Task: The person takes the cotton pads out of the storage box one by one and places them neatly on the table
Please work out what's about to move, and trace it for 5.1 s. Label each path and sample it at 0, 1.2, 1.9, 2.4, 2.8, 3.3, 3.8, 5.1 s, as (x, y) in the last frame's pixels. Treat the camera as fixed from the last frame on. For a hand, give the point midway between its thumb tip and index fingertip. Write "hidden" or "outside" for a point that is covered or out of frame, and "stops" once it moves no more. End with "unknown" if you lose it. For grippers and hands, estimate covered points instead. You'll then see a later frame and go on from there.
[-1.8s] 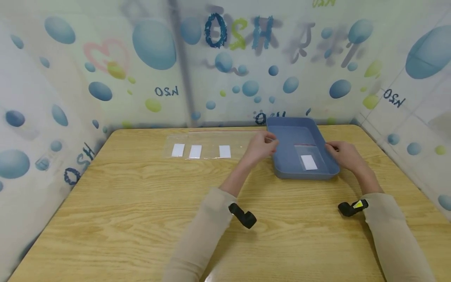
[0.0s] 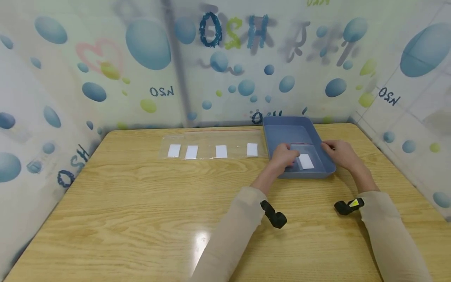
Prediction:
clear zip bag with white cotton pad: (305, 160) (308, 161) (309, 160) (309, 156) (308, 157) (301, 157) (290, 157) (261, 160)
left hand: (291, 150) (296, 156) (297, 154) (298, 150) (296, 150) (289, 150) (278, 150) (248, 155)

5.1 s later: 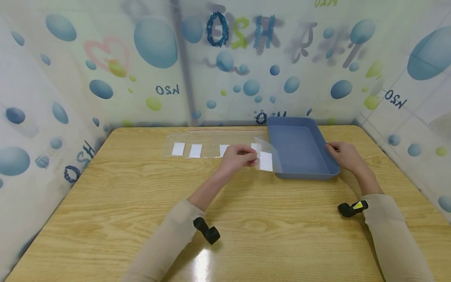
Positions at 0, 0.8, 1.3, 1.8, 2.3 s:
clear zip bag with white cotton pad: (266, 160) (249, 169) (243, 176) (242, 179) (241, 179)
left hand: (253, 155) (238, 165) (231, 171) (228, 176) (227, 176)

